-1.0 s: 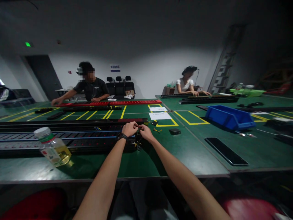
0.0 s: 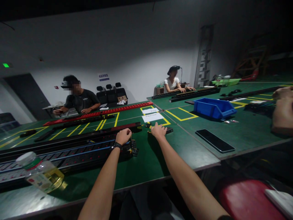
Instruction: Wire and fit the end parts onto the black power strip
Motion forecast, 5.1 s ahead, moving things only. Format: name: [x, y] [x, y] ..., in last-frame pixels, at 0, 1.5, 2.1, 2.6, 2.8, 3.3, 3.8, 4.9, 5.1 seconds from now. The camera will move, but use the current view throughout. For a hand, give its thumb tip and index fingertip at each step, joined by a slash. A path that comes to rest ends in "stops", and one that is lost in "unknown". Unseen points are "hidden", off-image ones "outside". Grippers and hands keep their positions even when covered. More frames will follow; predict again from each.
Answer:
small black box-shaped end cap: [169, 130] [164, 123] [151, 123] [140, 130] [140, 131] [140, 132] [141, 134] hidden hidden
right hand: [152, 127]/[156, 124] [167, 120]/[165, 119] [146, 122]/[150, 120] [138, 135]/[141, 130] [136, 135]/[139, 131] [136, 136]/[139, 130] [139, 137]/[143, 133] [139, 135]/[136, 133] [139, 136]/[135, 133]

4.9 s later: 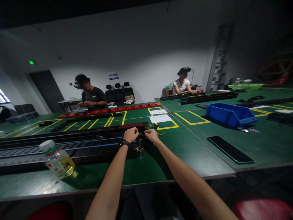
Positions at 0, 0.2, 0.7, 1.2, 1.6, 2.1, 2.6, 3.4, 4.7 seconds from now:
short yellow-green wire: [161, 134] [161, 134] [161, 134] [161, 134] [161, 134] hidden hidden [154, 126] [152, 126]
left hand: [137, 132]/[138, 132] [137, 132]/[138, 132] [137, 131]/[138, 132] [135, 131]/[138, 132] [136, 131]/[138, 132] [135, 131]/[137, 132] [135, 130]/[137, 128] [130, 147]/[132, 146] [131, 148]/[133, 147]
right hand: [146, 134]/[143, 132] [146, 135]/[142, 132] [144, 135]/[141, 135] [143, 137]/[138, 131] [144, 136]/[139, 131] [155, 134]/[154, 132] [153, 134]/[150, 133] [154, 127]/[153, 127] [154, 125]/[153, 124]

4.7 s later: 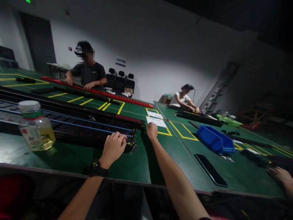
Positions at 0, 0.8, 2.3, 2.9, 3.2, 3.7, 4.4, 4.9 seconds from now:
right hand: [149, 125]/[149, 124] [151, 129]/[152, 125] [150, 130]/[150, 129] [147, 128]/[147, 126] [148, 128]/[147, 127] [152, 124]/[152, 122] [143, 138]/[144, 141] [162, 136]/[160, 135]

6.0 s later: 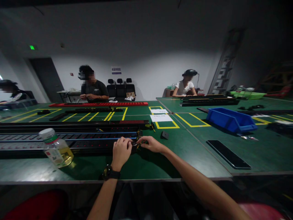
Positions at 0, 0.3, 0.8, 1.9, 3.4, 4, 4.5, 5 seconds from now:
black connector with yellow wires: [139, 145] [139, 145] [150, 135] [160, 133] hidden hidden [158, 136] [158, 136]
right hand: [141, 145]/[137, 144] [142, 146]/[136, 146] [148, 134]/[148, 137] [165, 128]/[164, 127] [139, 132]/[140, 134] [138, 130]/[138, 130] unknown

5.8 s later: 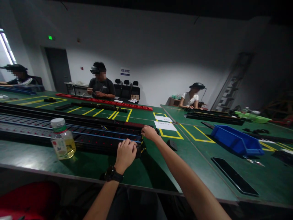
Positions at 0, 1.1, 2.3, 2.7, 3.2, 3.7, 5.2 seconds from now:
black connector with yellow wires: [163, 144] [163, 144] [163, 144] [163, 144] [166, 144] [164, 142] [147, 148]
round black part with yellow wire: [143, 134] hidden hidden [166, 132] stops

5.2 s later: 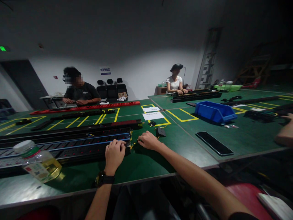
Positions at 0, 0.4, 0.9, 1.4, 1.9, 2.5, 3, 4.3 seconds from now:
left hand: [122, 144]/[125, 145] [122, 145]/[125, 145] [122, 144]/[125, 145] [124, 144]/[126, 143] [130, 146]/[132, 145] [126, 142]/[126, 143] [127, 142]/[128, 144] [132, 146]/[132, 144]
right hand: [139, 141]/[141, 142] [140, 142]/[136, 141] [137, 142]/[138, 142] [132, 141]/[134, 141] [132, 144]/[134, 144] [135, 140]/[135, 141] [135, 143]/[133, 144] [136, 143]/[134, 144]

